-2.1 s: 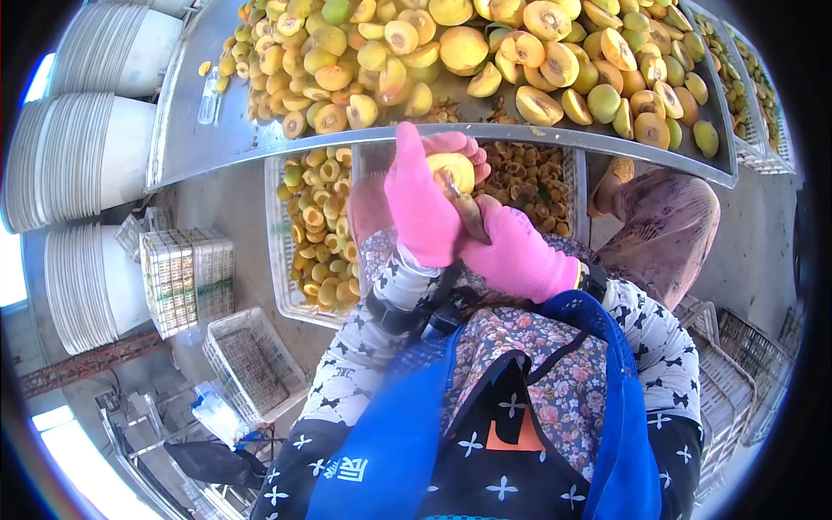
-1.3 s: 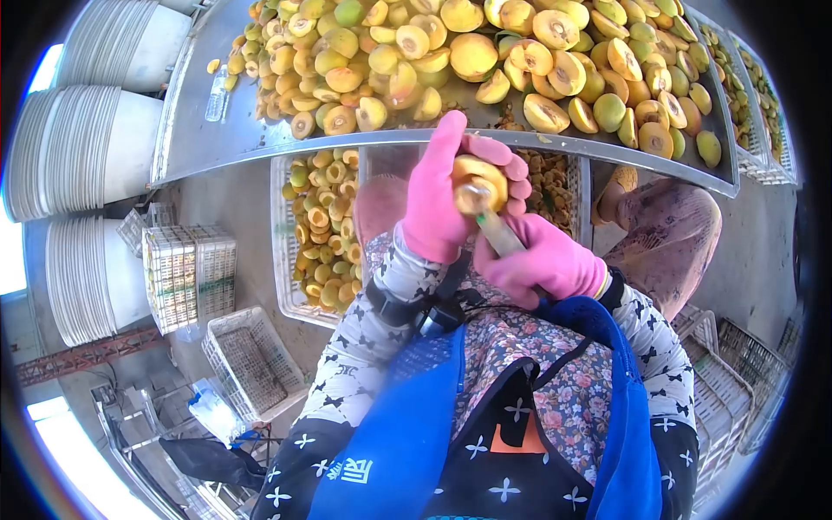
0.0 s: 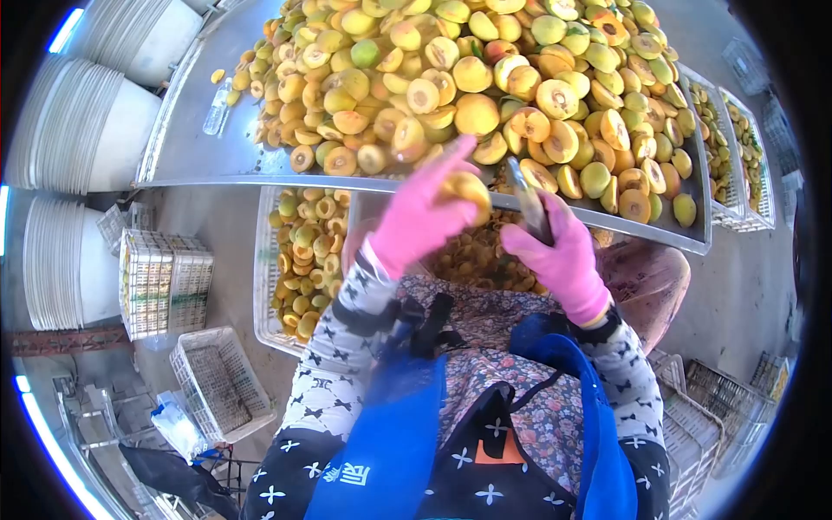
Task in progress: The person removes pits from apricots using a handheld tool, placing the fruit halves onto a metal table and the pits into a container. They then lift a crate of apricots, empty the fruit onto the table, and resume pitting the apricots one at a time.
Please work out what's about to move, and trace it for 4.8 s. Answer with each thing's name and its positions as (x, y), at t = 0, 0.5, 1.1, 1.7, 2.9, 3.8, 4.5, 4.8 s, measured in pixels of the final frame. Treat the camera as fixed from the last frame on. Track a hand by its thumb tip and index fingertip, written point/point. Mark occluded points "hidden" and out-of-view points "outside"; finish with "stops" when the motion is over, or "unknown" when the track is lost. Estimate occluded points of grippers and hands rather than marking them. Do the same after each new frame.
metal pitting tool: (529, 205) (509, 239) (494, 260) (500, 252) (487, 268) (483, 276) (490, 296) (492, 272)
yellow apricot half: (464, 199) (480, 231) (479, 246) (487, 250) (489, 235) (488, 241) (384, 232) hidden
small piece of apricot flesh: hidden hidden hidden hidden hidden hidden (480, 276) (475, 250)
left hand: (468, 206)/(461, 145) (466, 204)/(484, 170) (484, 222)/(492, 195) (477, 214)/(491, 198) (475, 196)/(491, 207) (474, 200)/(492, 216) (380, 206)/(385, 199) (416, 226)/(411, 190)
right hand: (509, 236)/(520, 204) (509, 254)/(521, 235) (494, 285)/(506, 266) (506, 277)/(517, 256) (478, 292)/(489, 274) (474, 306)/(478, 301) (488, 323)/(485, 313) (487, 296)/(491, 272)

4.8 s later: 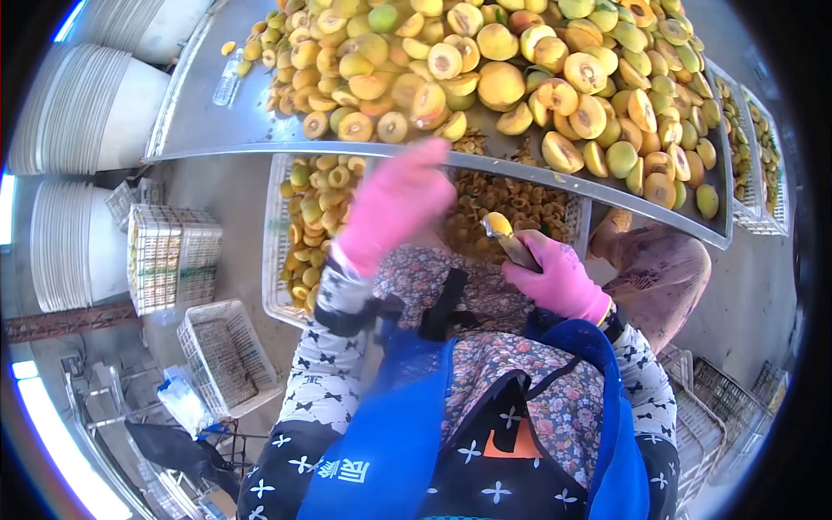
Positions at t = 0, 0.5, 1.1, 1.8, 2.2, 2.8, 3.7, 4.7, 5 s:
metal pitting tool: (515, 247) (535, 251) (519, 257) (535, 234) (554, 173) (560, 189) (549, 199) (555, 228) (526, 240)
yellow apricot half: (429, 104) (429, 104) (429, 104) (453, 75) (492, 126) (529, 165) (526, 177) (519, 189) (496, 181)
left hand: (437, 193)/(432, 156) (521, 230)/(525, 210) (507, 226)/(504, 219) (462, 79)/(448, 51) (501, 99)/(517, 81) (563, 155)/(565, 125) (564, 159)/(558, 142) (543, 136)/(561, 167) (518, 142)/(519, 157)
right hand: (509, 273)/(513, 247) (533, 260)/(539, 241) (519, 270)/(524, 246) (536, 263)/(545, 236) (548, 200)/(566, 168) (563, 213)/(577, 181) (550, 227)/(562, 208) (545, 265)/(542, 273) (532, 263)/(536, 250)

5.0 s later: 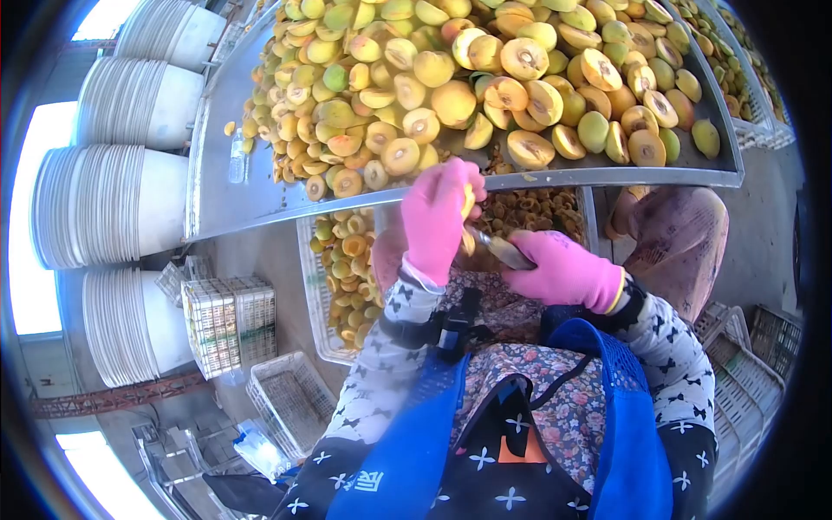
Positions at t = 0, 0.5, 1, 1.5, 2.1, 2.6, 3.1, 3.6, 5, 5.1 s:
metal pitting tool: (503, 251) (528, 236) (532, 207) (531, 145) (498, 213) (496, 224) (489, 235) (498, 257) (510, 189) (512, 187)
yellow apricot half: (420, 125) (420, 125) (404, 125) (477, 162) (467, 177) (472, 190) (470, 193) (476, 221) hidden hidden
yellow apricot half: (400, 156) (400, 156) (400, 156) (400, 156) (400, 156) (400, 156) (400, 156) (400, 156) (477, 174) (482, 173)
left hand: (455, 166)/(469, 176) (406, 134)/(383, 114) (408, 120)/(388, 103) (492, 161)/(486, 128) (465, 163)/(469, 142) (439, 144)/(482, 156) (439, 159)/(479, 172) (458, 166)/(496, 199) (450, 150)/(481, 133) (465, 155)/(487, 137)
right hand: (514, 272)/(516, 258) (536, 251)/(546, 237) (524, 233)/(533, 208) (517, 168)/(533, 142) (503, 236)/(512, 210) (488, 257)/(496, 244) (488, 262)/(492, 254) (498, 286)/(498, 289) (514, 212)/(526, 185) (518, 210)/(528, 185)

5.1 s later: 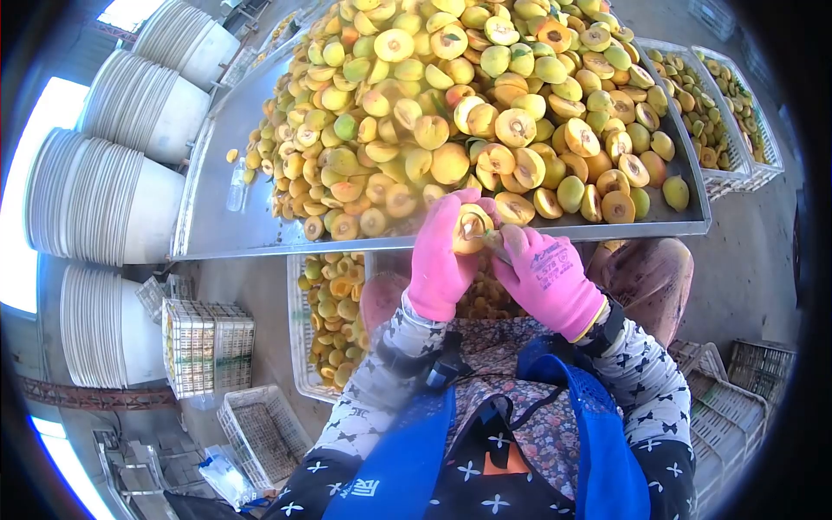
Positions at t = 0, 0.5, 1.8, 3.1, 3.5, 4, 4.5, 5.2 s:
metal pitting tool: (495, 242) (495, 274) (503, 326) (547, 186) (515, 236) (505, 256) (496, 271) (505, 288)
yellow apricot half: (471, 229) (487, 243) (374, 282) hidden hidden hidden hidden hidden
yellow apricot half: (514, 208) (514, 208) (514, 208) (492, 215) (491, 224) (492, 236) (488, 235) (497, 249)
left hand: (459, 213)/(478, 198) (476, 212)/(487, 214) (382, 258)/(381, 256) (512, 234)/(505, 192) (502, 231)/(498, 200) (497, 232)/(483, 206) (466, 212)/(487, 207) (476, 205)/(504, 229)
right hand: (500, 261)/(509, 240) (487, 302)/(496, 289) (515, 340)/(519, 324) (526, 215)/(532, 195) (519, 256)/(527, 236) (501, 285)/(512, 265) (491, 298)/(499, 282) (497, 316)/(497, 317)

